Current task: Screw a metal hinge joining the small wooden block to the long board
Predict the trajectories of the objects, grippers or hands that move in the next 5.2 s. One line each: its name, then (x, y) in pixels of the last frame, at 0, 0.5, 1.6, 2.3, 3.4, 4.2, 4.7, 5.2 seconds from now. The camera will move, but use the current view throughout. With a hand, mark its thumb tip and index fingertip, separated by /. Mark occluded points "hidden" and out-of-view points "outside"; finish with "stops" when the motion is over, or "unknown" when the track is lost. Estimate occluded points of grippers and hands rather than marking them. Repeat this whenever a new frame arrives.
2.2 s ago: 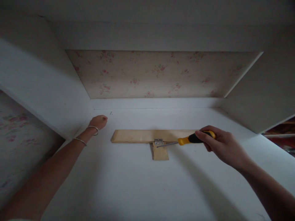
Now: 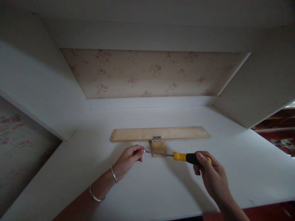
yellow and black screwdriver: (181, 157) (179, 157) (176, 163) (191, 153) (170, 134) (155, 127) (155, 130) (157, 129)
small metal screw: (145, 151) (146, 153) (143, 151) (158, 141) hidden hidden hidden hidden
left hand: (144, 151)/(145, 152) (145, 152)/(146, 153) (143, 152)/(144, 153) (148, 148)/(147, 146) (154, 142)/(155, 146) stops
right hand: (198, 156)/(194, 158) (195, 155)/(192, 159) (190, 159)/(187, 169) (207, 153)/(205, 160) (175, 129)/(181, 129) (152, 125)/(155, 113) (151, 126)/(154, 116) (150, 124)/(156, 116)

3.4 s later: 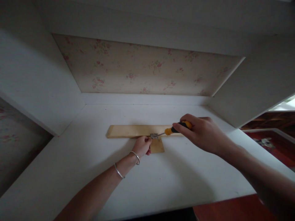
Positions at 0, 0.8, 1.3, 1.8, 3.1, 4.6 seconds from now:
yellow and black screwdriver: (170, 131) (156, 123) (155, 127) stops
right hand: (175, 126)/(180, 126) (153, 121)/(155, 110) (151, 122)/(154, 113) (150, 120)/(157, 112) (153, 125)/(156, 113) (154, 128)/(156, 113)

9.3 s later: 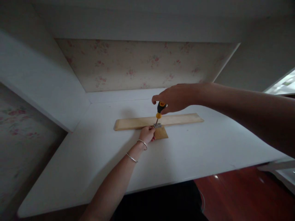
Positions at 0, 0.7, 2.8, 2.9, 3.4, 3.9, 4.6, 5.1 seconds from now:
right hand: (159, 115)/(156, 103) (160, 110)/(154, 107) (160, 112)/(157, 103) (159, 109)/(162, 103) (158, 112)/(154, 105) (160, 113)/(154, 108) (158, 113)/(153, 105) (162, 110)/(154, 107)

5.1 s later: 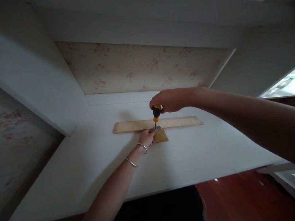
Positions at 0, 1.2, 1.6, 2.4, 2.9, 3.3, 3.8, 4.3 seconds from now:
right hand: (163, 114)/(154, 111) (157, 118)/(151, 107) (161, 118)/(155, 111) (157, 116)/(155, 108) (161, 117)/(155, 111) (159, 117)/(157, 108) (164, 117)/(156, 112) (157, 118)/(161, 110)

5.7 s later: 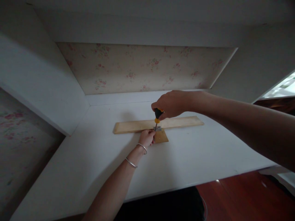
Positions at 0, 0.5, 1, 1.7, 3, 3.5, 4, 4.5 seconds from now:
yellow and black screwdriver: (157, 120) (159, 120) (165, 115) (167, 117) (166, 116) (165, 118) (164, 120) (166, 107)
right hand: (158, 121)/(156, 110) (157, 117)/(163, 110) (167, 111)/(169, 106) (170, 114)/(170, 110) (170, 113)/(167, 109) (168, 117)/(168, 111) (159, 116)/(167, 109) (167, 99)/(177, 99)

